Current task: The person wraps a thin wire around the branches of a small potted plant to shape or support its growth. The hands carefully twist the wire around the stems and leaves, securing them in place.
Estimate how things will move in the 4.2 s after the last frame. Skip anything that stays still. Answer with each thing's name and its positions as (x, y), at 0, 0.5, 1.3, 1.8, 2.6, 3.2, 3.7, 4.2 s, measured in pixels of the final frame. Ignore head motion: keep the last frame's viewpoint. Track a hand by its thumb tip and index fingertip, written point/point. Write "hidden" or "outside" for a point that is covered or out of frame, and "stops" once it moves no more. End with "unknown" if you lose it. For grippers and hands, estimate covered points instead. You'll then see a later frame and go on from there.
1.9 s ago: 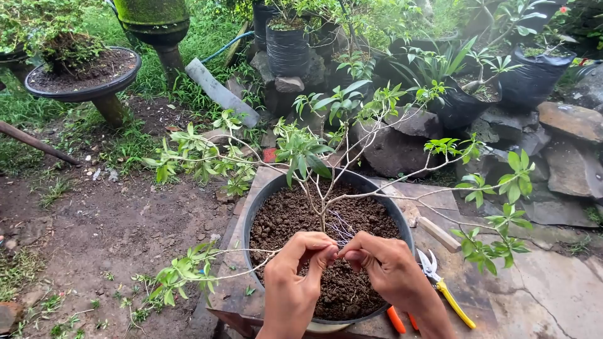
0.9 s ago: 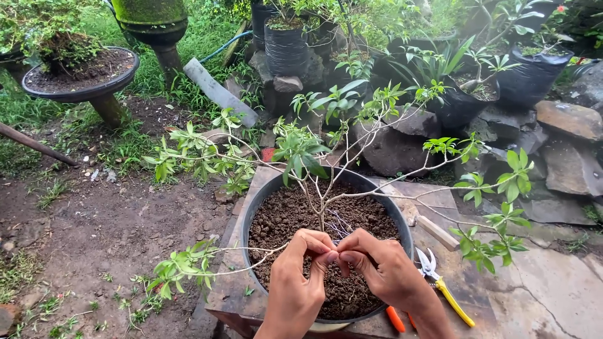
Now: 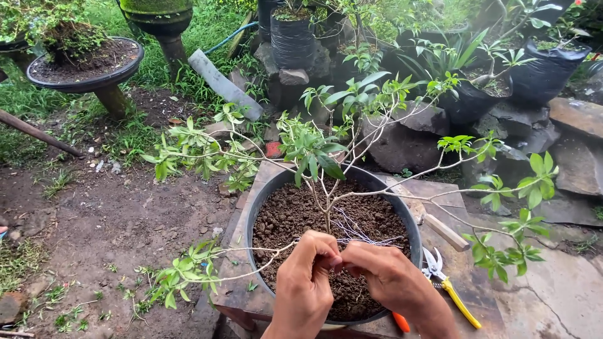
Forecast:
left hand: (328, 256)/(335, 262) (335, 255)/(336, 258) (332, 248)/(333, 248) (318, 255)/(324, 253) (321, 244)/(332, 252) (320, 242)/(322, 235) (345, 248)/(340, 251) (339, 249)/(336, 246)
right hand: (364, 264)/(342, 267) (355, 259)/(341, 260) (347, 256)/(336, 252) (347, 264)/(337, 268) (342, 261)/(332, 259) (349, 261)/(332, 254) (349, 259)/(339, 255) (346, 256)/(336, 252)

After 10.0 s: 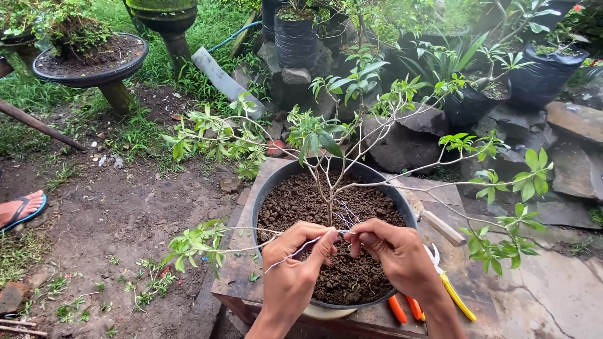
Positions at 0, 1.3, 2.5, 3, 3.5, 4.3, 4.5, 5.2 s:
left hand: (334, 235)/(338, 238) (323, 233)/(326, 234) (332, 243)/(338, 241) (342, 244)/(345, 238) (330, 234)/(341, 222) (342, 245)/(340, 230) (337, 240)/(335, 225) (319, 233)/(339, 221)
right hand: (360, 236)/(347, 241) (361, 239)/(344, 240) (349, 244)/(341, 244) (353, 241)/(343, 234) (364, 236)/(352, 234) (355, 246)/(352, 260) (355, 249)/(352, 261) (353, 242)/(344, 237)

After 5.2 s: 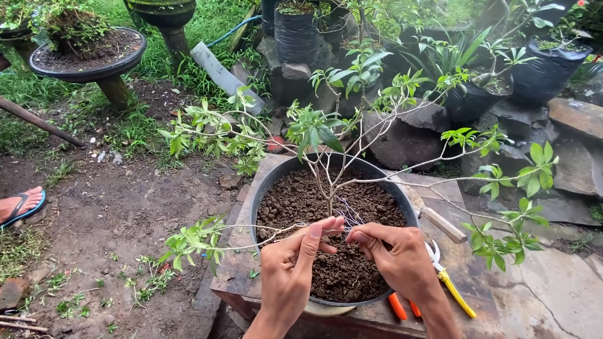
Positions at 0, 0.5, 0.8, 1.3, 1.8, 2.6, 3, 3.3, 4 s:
thin silver wire strands: (345, 230) (345, 233) (347, 233) (345, 232) (345, 230) (345, 238) (373, 239) (369, 236) (378, 239)
left hand: (318, 230)/(339, 219) (314, 232)/(341, 225) (340, 240)/(342, 224) (323, 235)/(329, 228) (329, 238)/(329, 226) (326, 242)/(331, 233) (344, 240)/(319, 204) (359, 246)/(356, 222) (357, 243)/(357, 235)
right hand: (354, 240)/(344, 235) (356, 240)/(346, 251) (356, 239)/(348, 250) (363, 236)/(355, 245) (367, 231)/(352, 225) (376, 235)/(361, 243) (426, 253)/(420, 245) (390, 233)/(387, 229) (402, 240)/(407, 236)

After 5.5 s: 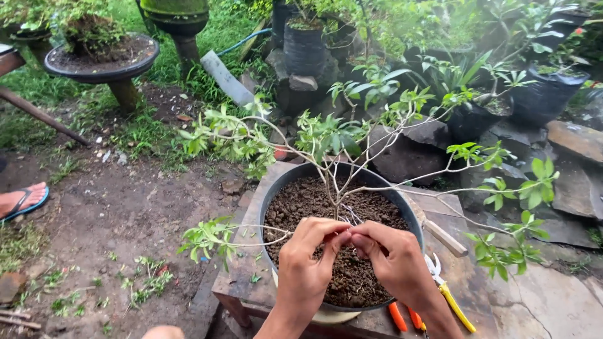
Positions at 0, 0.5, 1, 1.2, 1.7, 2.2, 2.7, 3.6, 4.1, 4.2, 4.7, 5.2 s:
left hand: (346, 236)/(348, 226) (348, 241)/(346, 232) (346, 235)/(344, 228) (342, 237)/(346, 225) (345, 238)/(346, 225) (352, 243)/(349, 229) (351, 242)/(352, 244) (347, 247)/(354, 227) (342, 241)/(349, 238) (339, 238)/(349, 237) (343, 223)/(346, 231) (348, 258)/(344, 260)
right hand: (352, 238)/(345, 239) (347, 246)/(340, 246) (348, 245)/(342, 235) (350, 240)/(346, 234) (356, 237)/(353, 238) (358, 237)/(355, 241) (357, 237)/(354, 242) (359, 233)/(357, 240) (352, 241)/(351, 248) (351, 243)/(351, 248) (349, 240)/(352, 248) (347, 257)/(353, 260)

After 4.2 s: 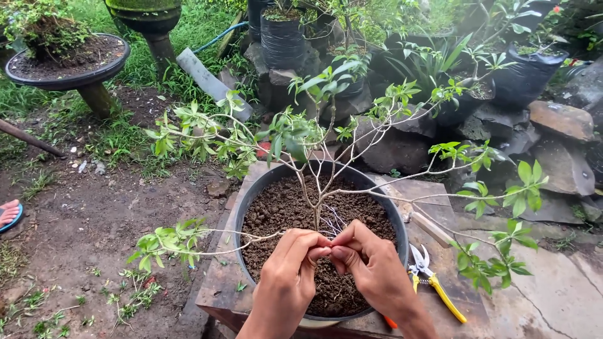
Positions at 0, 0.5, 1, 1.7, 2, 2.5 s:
left hand: (318, 248)/(328, 245) (320, 231)/(325, 238) (333, 261)/(330, 263) (323, 236)/(322, 245) (323, 231)/(328, 233) (315, 241)/(327, 247)

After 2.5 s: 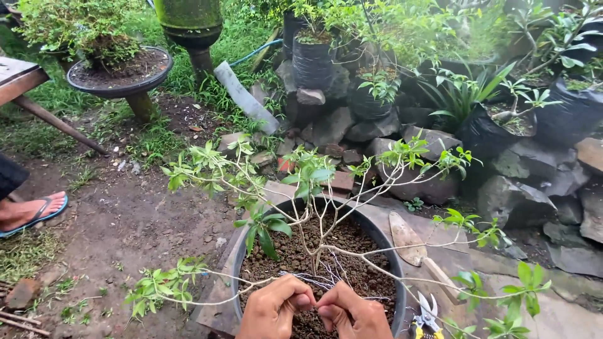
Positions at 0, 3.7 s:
right hand: (321, 301)/(320, 314) (316, 283)/(317, 293)

